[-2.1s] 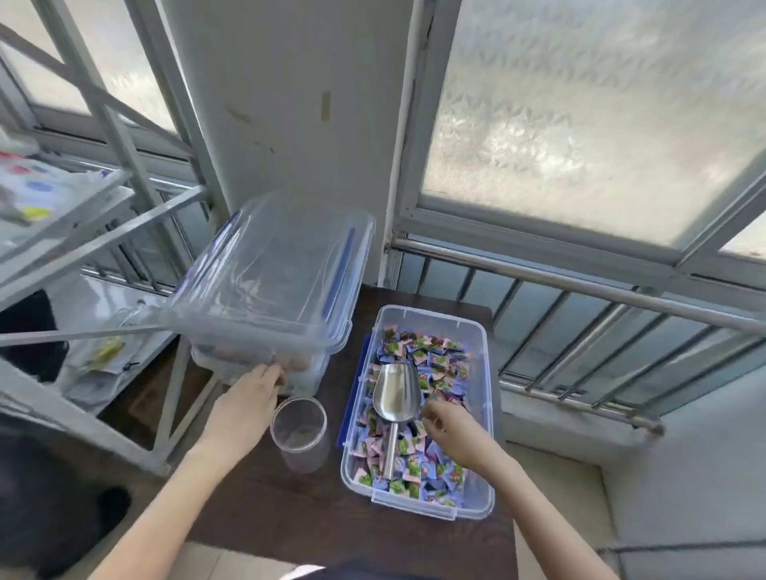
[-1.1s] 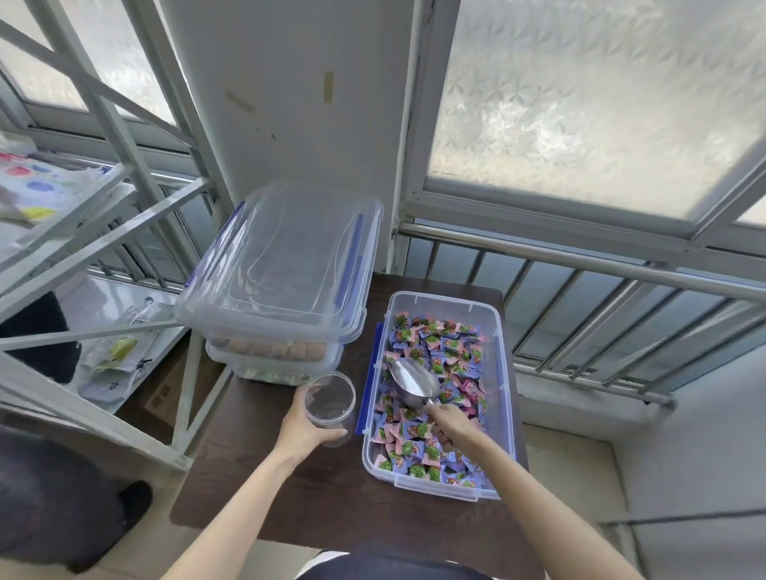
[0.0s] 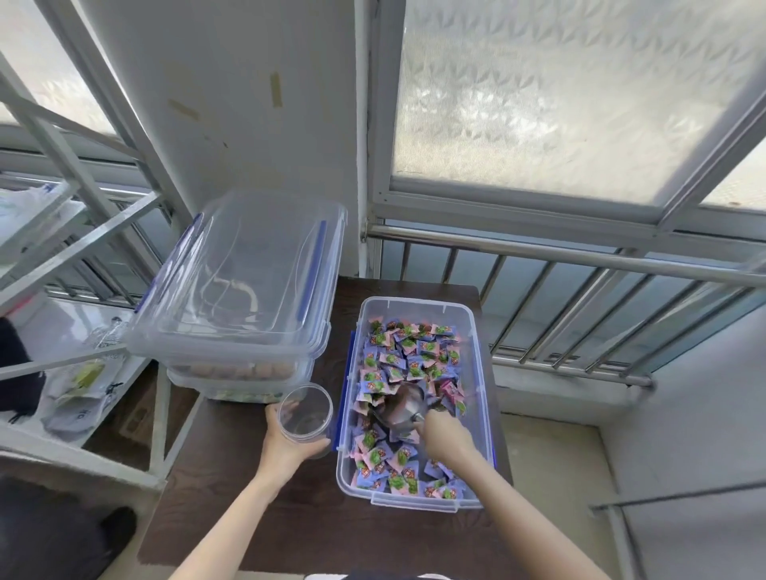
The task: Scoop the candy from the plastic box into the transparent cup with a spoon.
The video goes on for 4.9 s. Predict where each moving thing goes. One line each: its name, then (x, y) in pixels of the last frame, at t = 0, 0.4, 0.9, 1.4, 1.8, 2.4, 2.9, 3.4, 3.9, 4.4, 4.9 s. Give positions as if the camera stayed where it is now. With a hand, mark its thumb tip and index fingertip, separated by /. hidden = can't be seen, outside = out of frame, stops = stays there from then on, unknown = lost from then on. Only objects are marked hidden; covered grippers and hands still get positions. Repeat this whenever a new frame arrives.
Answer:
metal scoop: (405, 408) (395, 380) (390, 373) (412, 371) (411, 402) (378, 402) (367, 391) (455, 424) (448, 435) (402, 454) (402, 436)
transparent plastic cup: (305, 417) (306, 417) (305, 415) (307, 414) (325, 396) (326, 408) (318, 410) (312, 417) (307, 425) (309, 434) (312, 431)
left hand: (334, 443)/(297, 403) (336, 446)/(301, 406) (334, 444)/(299, 408) (329, 447)/(299, 402) (344, 430)/(323, 379) (347, 438)/(332, 388) (341, 438)/(324, 390) (331, 451)/(306, 403) (327, 457)/(298, 412) (331, 465)/(303, 421) (330, 463)/(305, 421)
right hand: (426, 425)/(434, 437) (401, 404)/(405, 412) (380, 391)/(399, 389) (419, 400)/(422, 399) (440, 429)/(453, 440) (414, 405)/(436, 413) (398, 385)/(426, 391) (479, 417)/(495, 413) (475, 423)/(483, 412) (434, 457)/(452, 460) (420, 450)/(437, 467)

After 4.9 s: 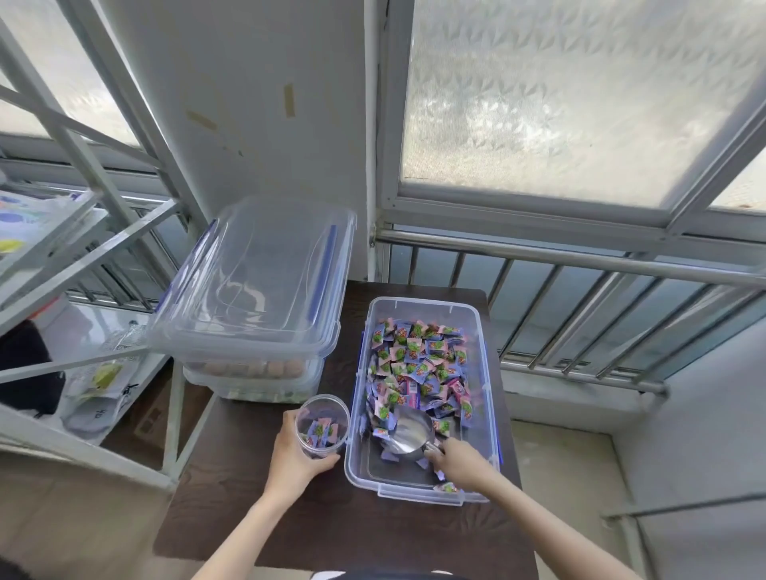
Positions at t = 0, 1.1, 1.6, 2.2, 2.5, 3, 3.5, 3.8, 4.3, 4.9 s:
metal scoop: (409, 435) (391, 378) (398, 382) (392, 411) (373, 410) (370, 399) (377, 396) (435, 427) (464, 450) (429, 396)
transparent plastic cup: (322, 428) (325, 430) (321, 420) (334, 400) (332, 409) (328, 410) (321, 411) (316, 421) (307, 428) (325, 433)
left hand: (339, 461)/(315, 419) (338, 464)/(319, 417) (331, 454)/(317, 408) (345, 432)/(335, 389) (350, 436)/(338, 392) (344, 440)/(332, 389) (339, 444)/(323, 394) (335, 458)/(315, 405) (329, 463)/(304, 416) (335, 468)/(325, 412)
right hand: (427, 450)/(444, 466) (387, 408)/(386, 414) (396, 416)/(394, 421) (425, 442)/(442, 455) (408, 424)/(432, 435) (396, 401)/(421, 412) (412, 400)/(438, 407) (464, 432)/(498, 451) (498, 456)/(495, 465) (451, 430)/(441, 437)

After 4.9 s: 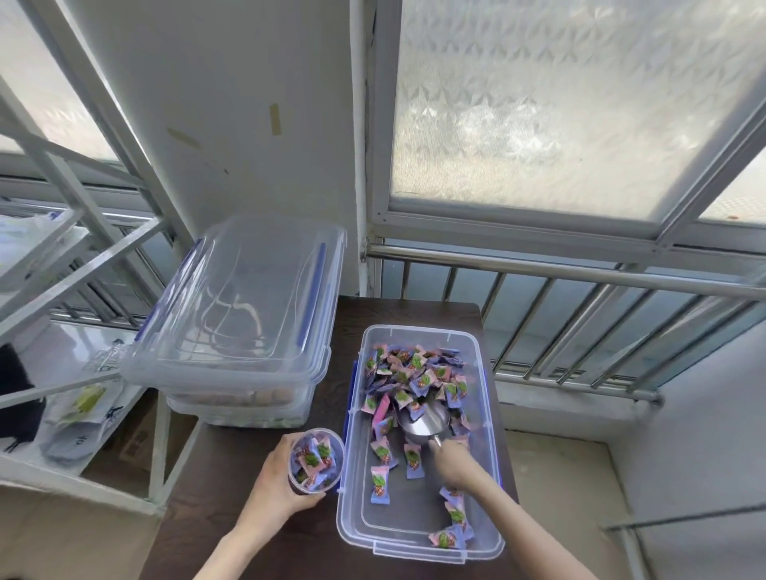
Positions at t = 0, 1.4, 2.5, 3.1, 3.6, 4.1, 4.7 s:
metal scoop: (424, 419) (393, 464) (365, 441) (458, 487) (423, 417) (408, 408) (425, 414)
transparent plastic cup: (316, 463) (316, 447) (313, 451) (298, 457) (309, 451) stops
left hand: (327, 500)/(316, 440) (333, 485)/(320, 432) (335, 488)/(316, 431) (323, 493)/(296, 440) (331, 490)/(307, 437) (325, 494)/(298, 446) (327, 493)/(306, 437)
right hand: (447, 454)/(437, 462) (432, 485)/(456, 498) (399, 446)/(429, 449) (479, 482)/(502, 495) (451, 449)/(449, 451) (410, 432)/(414, 452) (429, 447)/(436, 464)

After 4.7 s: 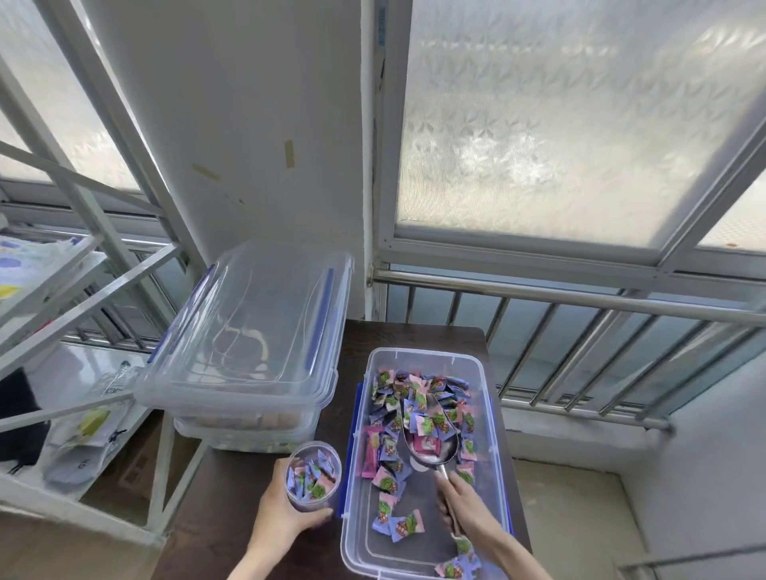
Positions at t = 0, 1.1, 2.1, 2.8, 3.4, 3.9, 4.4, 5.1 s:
metal scoop: (431, 440) (369, 467) (389, 452) (385, 450) (366, 457) (373, 462) (395, 455) (428, 438)
transparent plastic cup: (312, 477) (326, 473) (319, 463) (312, 462) (312, 462) (308, 463) (305, 464) (293, 478)
left hand: (332, 522)/(312, 462) (344, 506)/(330, 450) (341, 499)/(319, 442) (336, 502)/(309, 448) (338, 499)/(311, 445) (334, 502)/(303, 450) (330, 500)/(299, 445) (320, 512)/(281, 467)
right hand: (435, 475)/(443, 492) (398, 466)/(441, 491) (421, 447)/(461, 458) (417, 447)/(457, 457) (397, 457)/(435, 473) (406, 462)/(449, 479) (433, 459)/(469, 485) (441, 466)/(434, 485)

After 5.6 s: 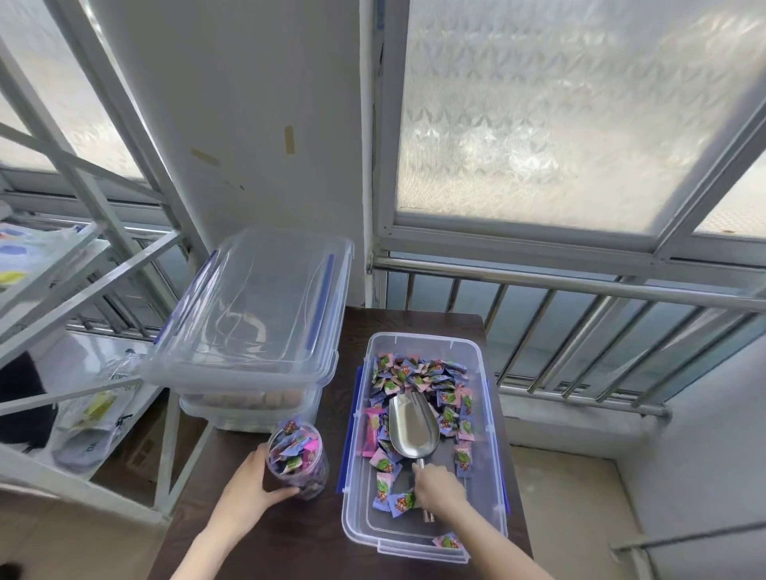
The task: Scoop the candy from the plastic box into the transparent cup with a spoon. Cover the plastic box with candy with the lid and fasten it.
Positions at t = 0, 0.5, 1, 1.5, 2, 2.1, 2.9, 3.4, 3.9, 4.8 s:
clear plastic lid: (256, 306) (256, 306) (260, 309) (270, 307) (390, 335) (403, 347) (426, 434) stops
clear plastic candy box with blue latches: (424, 442) (424, 442) (424, 442) (424, 442) (424, 442) (424, 442) (424, 442) (424, 442) (453, 417) (448, 433)
left hand: (302, 492)/(284, 449) (253, 419)/(245, 406) (224, 322)/(205, 299) (228, 305)/(214, 280) (329, 328)/(329, 301) (350, 346)/(351, 316) (375, 439)/(374, 411) (381, 429)/(368, 410) (378, 390)/(367, 370) (376, 387)/(347, 371)
right hand: (425, 476)/(423, 476) (387, 369)/(392, 381) (313, 321)/(326, 296) (316, 302)/(327, 285) (433, 335)/(435, 314) (459, 357)/(456, 334) (468, 428)/(479, 404) (465, 425)/(476, 396) (455, 399)/(466, 372) (469, 397)/(473, 373)

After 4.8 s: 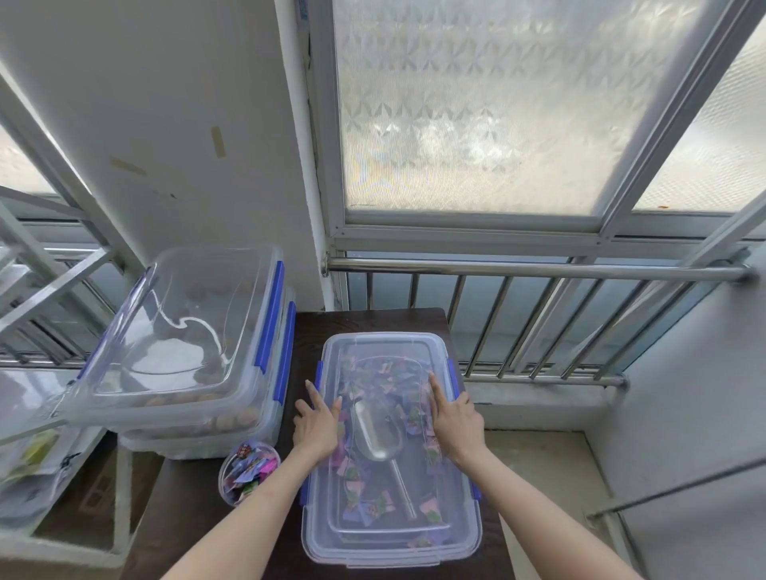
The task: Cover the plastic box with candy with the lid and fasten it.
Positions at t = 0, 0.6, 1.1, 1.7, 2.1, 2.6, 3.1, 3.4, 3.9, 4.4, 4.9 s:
left hand: (337, 396)/(305, 382) (336, 398)/(307, 393) (334, 397)/(313, 389) (331, 401)/(327, 401) (330, 401)/(325, 394) (329, 401)/(326, 398) (331, 408)/(325, 403) (332, 405)/(324, 395) (333, 411)/(320, 389) (327, 394)/(315, 383) (327, 396)/(304, 406)
right hand: (432, 395)/(435, 369) (435, 396)/(434, 367) (440, 406)/(435, 367) (451, 417)/(441, 369) (451, 410)/(440, 366) (452, 412)/(440, 367) (449, 415)/(440, 371) (451, 413)/(440, 369) (452, 421)/(440, 373) (436, 400)/(452, 379) (437, 415)/(447, 381)

